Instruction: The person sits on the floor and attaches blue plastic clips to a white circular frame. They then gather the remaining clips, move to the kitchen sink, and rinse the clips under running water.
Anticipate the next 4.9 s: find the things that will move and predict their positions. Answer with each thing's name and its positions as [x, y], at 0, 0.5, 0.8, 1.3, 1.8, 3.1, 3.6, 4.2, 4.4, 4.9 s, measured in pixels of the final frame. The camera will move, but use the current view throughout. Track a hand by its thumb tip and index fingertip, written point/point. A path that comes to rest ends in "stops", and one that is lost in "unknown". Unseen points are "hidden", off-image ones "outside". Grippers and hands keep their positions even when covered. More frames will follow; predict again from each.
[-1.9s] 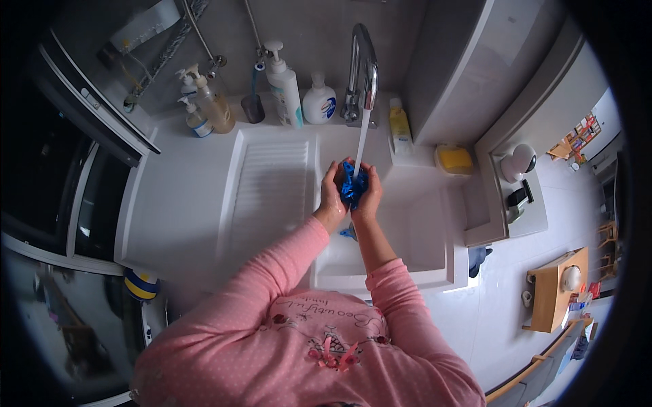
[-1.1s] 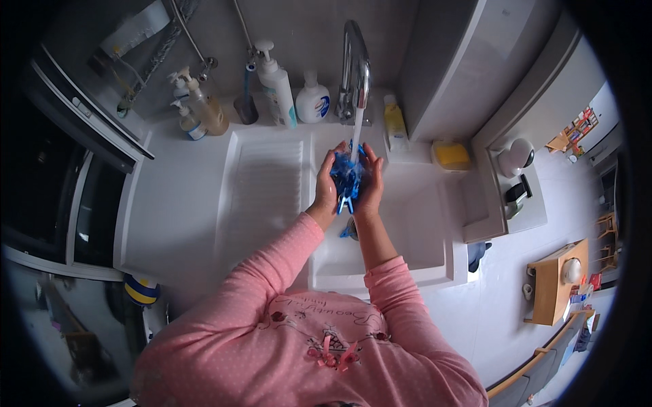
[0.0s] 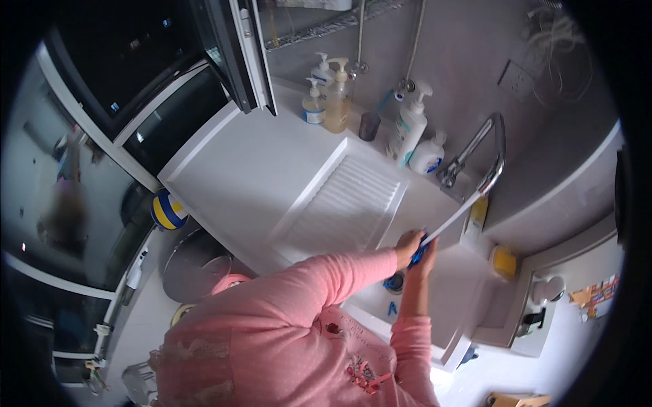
bunch of blue plastic clips: [419, 250] [377, 217] [301, 178] [278, 176] stops
blue plastic clip: hidden [408, 238] [408, 238] [408, 238] [408, 238] hidden [423, 200] [435, 188] stops
blue plastic clip: [394, 283] [394, 283] [394, 283] [394, 283] [394, 283] [395, 275] [409, 277] [407, 282] [397, 291] hidden
left hand: [428, 233]/[431, 237] [374, 190]/[380, 199] [294, 146]/[304, 152] [273, 154]/[276, 152] [364, 219]/[367, 215] [381, 242]/[383, 241] [429, 212]/[428, 208] [447, 200]/[444, 196] [451, 195]/[448, 191] [448, 193]/[447, 189]
right hand: [433, 239]/[423, 231] [391, 200]/[374, 195] [342, 152]/[328, 153] [387, 245]/[380, 243] [411, 281]/[406, 282] [379, 279]/[386, 276] [395, 272]/[403, 272] [405, 288]/[412, 279] [394, 297]/[399, 286] [369, 309]/[370, 304]

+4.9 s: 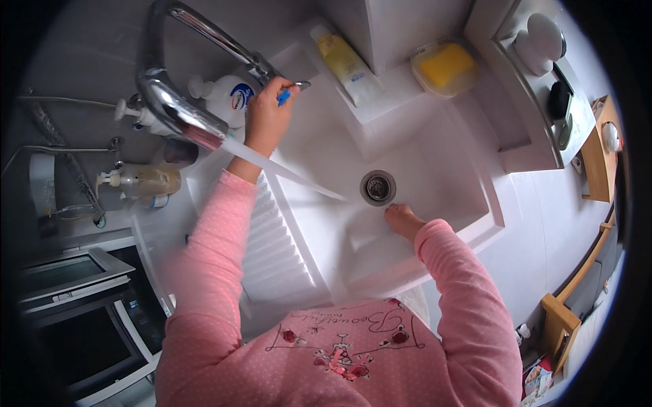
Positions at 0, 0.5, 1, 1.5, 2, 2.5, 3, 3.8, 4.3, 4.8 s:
round metal drain strainer: [378, 187] [378, 187] [378, 187] [378, 187] [378, 187] [378, 187] [376, 183] [342, 202] [336, 217] [346, 225]
left hand: [293, 90]/[289, 88] [316, 158]/[331, 155] [303, 159]/[330, 153] [289, 163]/[322, 151] [306, 154]/[348, 165] [160, 250]/[184, 235] [274, 261]/[249, 247] [313, 240]/[292, 221] [306, 201]/[327, 192] [313, 206]/[337, 196]
right hand: [395, 222]/[391, 217] [322, 158]/[323, 157] [318, 166]/[322, 149] [311, 181]/[309, 156] [321, 93]/[325, 94] [313, 87]/[310, 90] [384, 183]/[389, 181] [359, 215]/[358, 211] [338, 237]/[331, 210] [348, 228]/[344, 213]

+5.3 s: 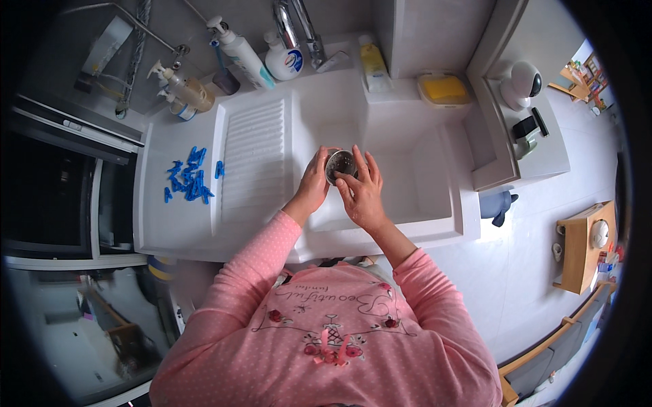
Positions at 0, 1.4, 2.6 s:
round metal drain strainer: [341, 167] [371, 167] [355, 176]
left hand: [320, 147]/[339, 149] [354, 146]/[372, 149] [355, 176]/[351, 171]
right hand: [338, 184]/[338, 175] [395, 170]/[389, 172] [387, 202]/[386, 196]

